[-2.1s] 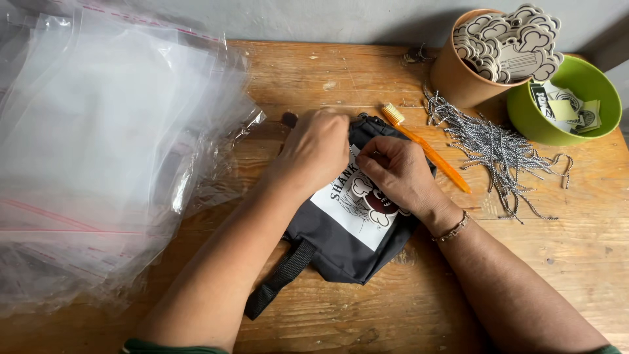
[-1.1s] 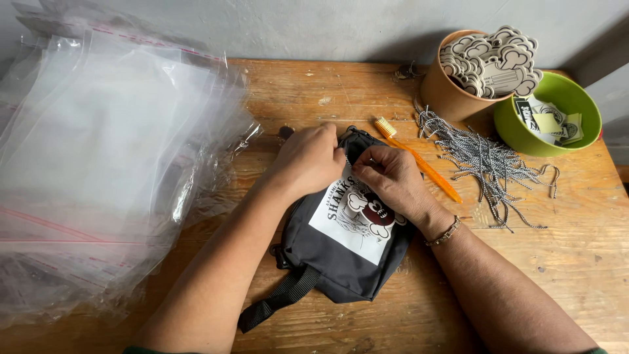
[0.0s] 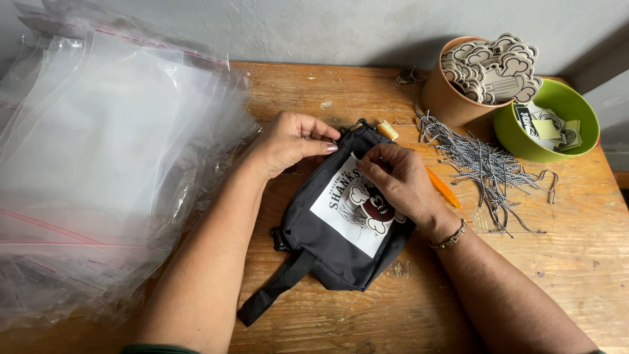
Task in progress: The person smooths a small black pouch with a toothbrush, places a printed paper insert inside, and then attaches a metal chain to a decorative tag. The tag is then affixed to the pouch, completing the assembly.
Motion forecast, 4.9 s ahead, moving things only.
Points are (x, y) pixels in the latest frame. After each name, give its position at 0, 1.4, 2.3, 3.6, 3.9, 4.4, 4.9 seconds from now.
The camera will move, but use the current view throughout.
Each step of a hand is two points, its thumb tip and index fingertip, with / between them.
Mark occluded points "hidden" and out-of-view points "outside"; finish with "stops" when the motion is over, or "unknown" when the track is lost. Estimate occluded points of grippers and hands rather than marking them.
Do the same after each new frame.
black pouch with white printed patch: (348, 210) (364, 222) (369, 211) (383, 227) (380, 227) (369, 227) (373, 226)
skull-and-crossbones tag with ball chain: (377, 205) (379, 215) (384, 215) (395, 219) (388, 224) (359, 189) (366, 179)
left hand: (338, 149)/(339, 134) (365, 166)/(384, 165) (373, 161)/(382, 158) (383, 163)/(388, 171) (375, 151)/(371, 167) (346, 149)/(344, 153) (353, 143)/(355, 134)
right hand: (362, 164)/(362, 169) (379, 163)/(384, 178) (390, 166)/(393, 179) (385, 169)/(395, 183) (374, 171)/(381, 181) (367, 183)/(364, 173) (381, 143)/(380, 140)

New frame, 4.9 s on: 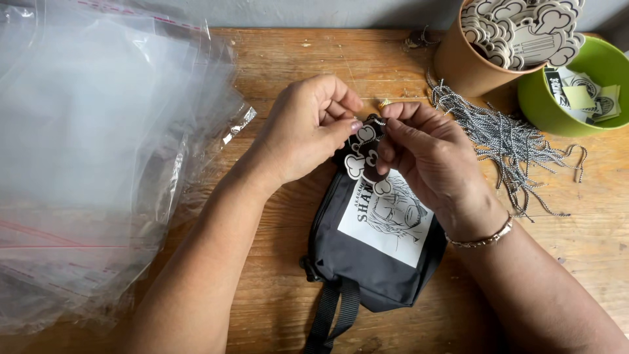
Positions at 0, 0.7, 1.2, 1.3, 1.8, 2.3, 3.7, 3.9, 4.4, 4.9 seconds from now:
skull-and-crossbones tag with ball chain: (371, 163) (374, 174) (381, 168) (382, 168) (390, 175) (386, 175) (385, 172) (385, 172) (382, 168) (380, 166)
left hand: (356, 123)/(358, 111) (378, 120)/(376, 122) (373, 138)/(365, 148) (374, 136)/(360, 147) (378, 161)/(383, 134) (370, 155)/(374, 135) (372, 138)/(379, 134) (370, 135)/(376, 130) (370, 131)/(372, 123) (370, 126)/(370, 117)
right hand: (389, 121)/(388, 118) (371, 144)/(361, 148) (384, 134)/(370, 128) (384, 132)/(371, 130) (387, 153)/(379, 143) (375, 149)/(374, 142) (373, 136)/(381, 136) (376, 137)/(380, 139) (369, 142)/(378, 134) (377, 138)/(380, 134)

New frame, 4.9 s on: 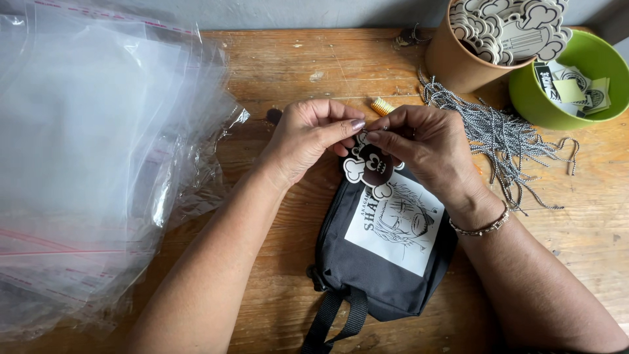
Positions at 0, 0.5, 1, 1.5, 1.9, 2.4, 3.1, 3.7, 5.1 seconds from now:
skull-and-crossbones tag with ball chain: (374, 165) (374, 165) (381, 168) (382, 169) (384, 166) (381, 165) (385, 168) stops
left hand: (363, 126)/(362, 116) (366, 129)/(364, 110) (361, 124)/(367, 122) (359, 120)/(361, 123) (365, 118)/(366, 124) (371, 130)/(376, 130) (370, 141)/(370, 134) (368, 143)/(369, 140) (365, 137)/(366, 138)
right hand: (369, 138)/(372, 133) (367, 145)/(375, 139) (365, 147)/(375, 140) (370, 132)/(368, 131) (377, 127)/(395, 113) (362, 140)/(372, 137) (371, 131)/(371, 135) (367, 137)/(366, 133) (368, 140)/(370, 138)

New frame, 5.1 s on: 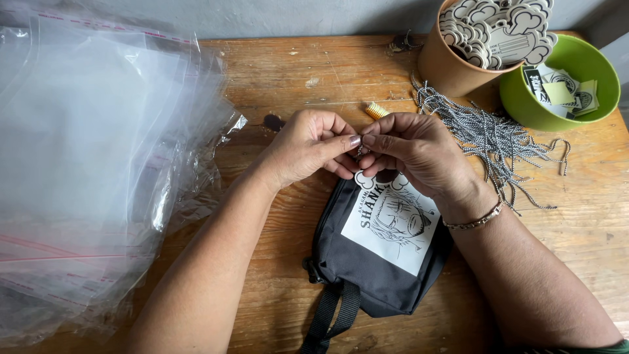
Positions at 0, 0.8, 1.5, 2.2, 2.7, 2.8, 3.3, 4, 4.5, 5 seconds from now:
black pouch with white printed patch: (380, 231) (380, 231) (380, 231) (380, 231) (380, 231) (380, 231) (380, 231) (380, 231) (373, 235) (356, 249)
skull-and-crossbones tag with ball chain: (384, 170) (384, 168) (380, 172) (379, 170) (379, 170) (378, 169) (378, 164) (380, 163) (391, 192) (378, 223)
left hand: (359, 140)/(360, 141) (362, 158)/(362, 144) (359, 157)/(357, 152) (362, 161)/(361, 155) (361, 146)/(368, 140) (360, 141)/(365, 139) (349, 127)/(352, 134) (354, 175)/(335, 138) (349, 220)/(335, 152) (372, 242)/(333, 178)
right hand: (362, 142)/(364, 141) (362, 152)/(370, 142) (361, 151)/(361, 145) (366, 155)/(374, 151) (363, 141)/(368, 145) (364, 142)/(366, 141) (368, 153)/(372, 149) (377, 176)/(392, 151) (382, 202)/(399, 182) (369, 205)/(392, 181)

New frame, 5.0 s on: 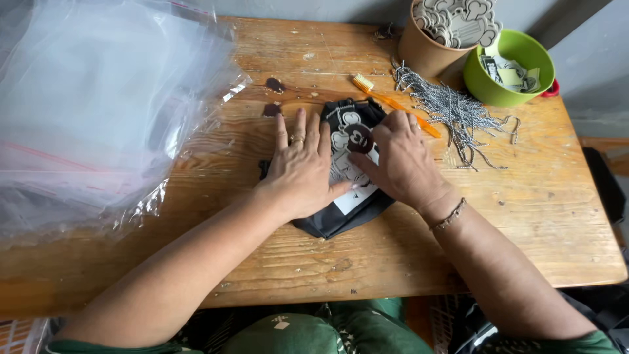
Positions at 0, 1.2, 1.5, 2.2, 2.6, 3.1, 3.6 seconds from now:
black pouch with white printed patch: (339, 175) (313, 174) (311, 161) (336, 164) (359, 174) (350, 166) (348, 165)
left hand: (354, 180)/(324, 129) (319, 201)/(297, 156) (321, 197)/(301, 156) (303, 164)/(266, 150) (325, 150)/(292, 138) (305, 116)/(305, 119) (313, 119)/(314, 122)
right hand: (353, 159)/(374, 142) (316, 208)/(325, 160) (314, 214)/(318, 177) (396, 154)/(420, 126) (413, 147)/(419, 128) (411, 163)/(429, 129) (417, 165)/(425, 143)

